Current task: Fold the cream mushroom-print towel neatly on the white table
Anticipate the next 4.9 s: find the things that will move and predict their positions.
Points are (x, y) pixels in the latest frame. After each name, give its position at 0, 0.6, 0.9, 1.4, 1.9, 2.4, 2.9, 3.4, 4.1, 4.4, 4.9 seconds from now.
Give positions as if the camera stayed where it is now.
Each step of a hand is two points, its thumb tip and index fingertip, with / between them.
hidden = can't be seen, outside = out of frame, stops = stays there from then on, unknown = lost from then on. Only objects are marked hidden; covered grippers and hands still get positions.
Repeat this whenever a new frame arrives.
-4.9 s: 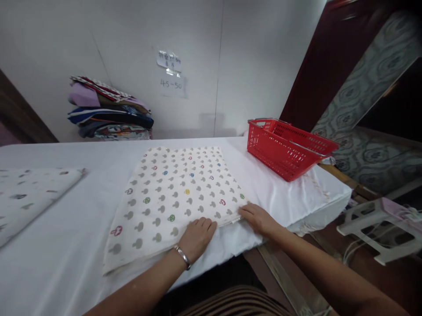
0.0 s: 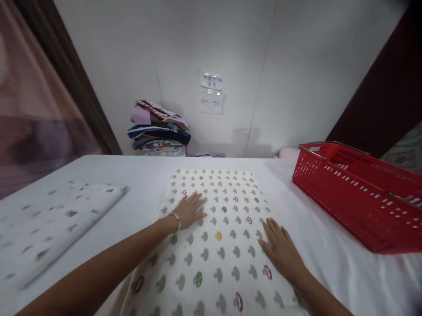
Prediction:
cream mushroom-print towel: (212, 233) (212, 233) (212, 233) (227, 228) (228, 230) (228, 230) (226, 229) stops
left hand: (206, 214)/(205, 202) outside/(125, 291) outside outside outside outside outside outside outside outside outside
right hand: (262, 242)/(263, 223) (262, 240)/(261, 227) outside/(210, 315) outside outside outside outside outside outside outside outside

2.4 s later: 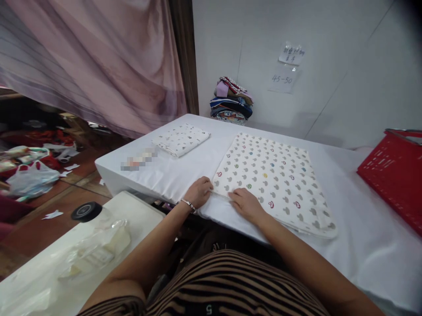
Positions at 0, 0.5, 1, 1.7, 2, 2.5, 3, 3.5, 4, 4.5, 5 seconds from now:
cream mushroom-print towel: (269, 176) (267, 175) (266, 175) (266, 175) (267, 175) (267, 175) (266, 175) (265, 176) (263, 174) (258, 174) (259, 173)
left hand: (208, 191)/(214, 190) (222, 195)/(226, 195) (233, 198)/(233, 198) (235, 199)/(235, 199) (235, 197)/(236, 197) (236, 198)/(234, 199) (235, 199)/(234, 199) (232, 201)/(234, 201) (248, 205)/(248, 207) (245, 204)/(248, 206) (245, 205)/(248, 207)
right hand: (232, 201)/(228, 198) (250, 209)/(246, 206) (251, 205)/(247, 206) (252, 208)/(249, 208) (254, 205)/(252, 206) (254, 208)/(251, 205) (254, 209)/(251, 206) (258, 213)/(251, 208) (260, 212)/(252, 207) (294, 224)/(287, 218) (299, 221)/(292, 219)

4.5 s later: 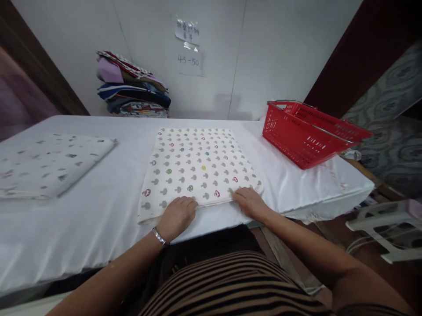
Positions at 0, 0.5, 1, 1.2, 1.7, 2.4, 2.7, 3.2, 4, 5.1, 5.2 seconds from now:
right hand: (238, 200)/(232, 197) (240, 196)/(236, 197) (238, 195)/(235, 198) (239, 203)/(236, 201) (241, 198)/(238, 200) (242, 196)/(238, 197) (243, 194)/(241, 197) (241, 191)/(240, 196) (241, 197)/(241, 199) (237, 195)/(237, 198) (238, 189)/(236, 192)

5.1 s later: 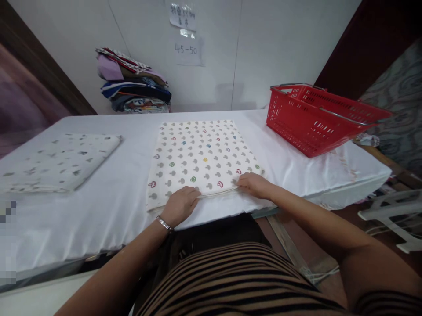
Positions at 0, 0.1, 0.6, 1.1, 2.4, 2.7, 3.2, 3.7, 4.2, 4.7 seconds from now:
left hand: (197, 198)/(200, 196) (197, 198)/(200, 196) (199, 199)/(200, 196) (198, 199)/(201, 197) (223, 191)/(223, 191) (222, 190)/(223, 190) (223, 194)/(225, 194) (227, 195)/(225, 192) (226, 191)/(231, 185) (225, 189)/(228, 187)
right hand: (238, 185)/(239, 188) (239, 179)/(238, 182) (239, 190)/(239, 190) (240, 189)/(239, 190) (236, 191)/(239, 195) (238, 192)/(240, 195) (241, 190)/(240, 194) (240, 191)/(238, 192) (237, 190)/(237, 192) (266, 179)/(266, 183)

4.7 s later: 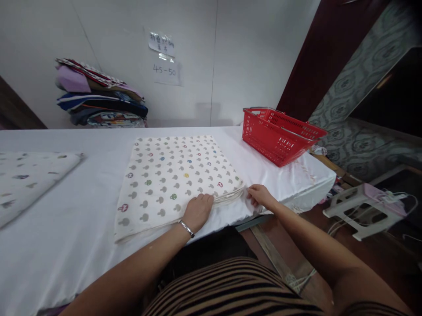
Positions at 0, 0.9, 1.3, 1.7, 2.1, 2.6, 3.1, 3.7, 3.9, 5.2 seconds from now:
left hand: (209, 204)/(212, 201) (233, 199)/(236, 191) (235, 189)/(235, 193) (235, 188)/(234, 191) (237, 188)/(235, 191) (237, 188)/(234, 194) (237, 188)/(237, 193) (231, 179)/(232, 179) (237, 189)/(237, 191) (238, 191)/(238, 191)
right hand: (247, 190)/(247, 193) (241, 187)/(244, 190) (241, 186)/(242, 190) (240, 187)/(242, 190) (240, 184)/(242, 188) (239, 188)/(242, 188) (239, 188)/(243, 189) stops

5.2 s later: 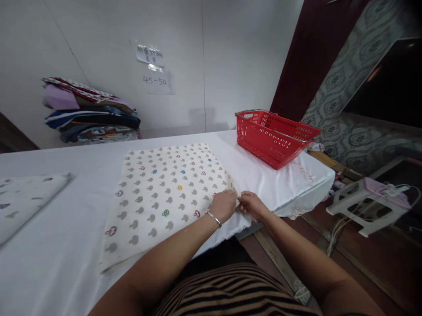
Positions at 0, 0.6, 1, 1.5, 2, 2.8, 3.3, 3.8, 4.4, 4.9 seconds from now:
cream mushroom-print towel: (170, 190) (172, 191) (175, 190) (184, 189) (186, 190) (178, 194) stops
left hand: (234, 201)/(234, 201) (233, 213)/(236, 201) (212, 216)/(219, 213) (175, 231)/(187, 219) (112, 266)/(133, 244) (115, 265)/(132, 241) (133, 250)/(140, 229) (134, 215)/(138, 201) (132, 198)/(135, 193) (134, 197)/(135, 191)
right hand: (238, 199)/(241, 199) (237, 197)/(241, 200) (241, 199)/(244, 199) (242, 201)/(242, 188) (242, 202)/(239, 205) (241, 207)/(235, 206) (215, 188)/(217, 177) (202, 175)/(205, 165) (201, 154)/(203, 152) (204, 146)/(207, 146)

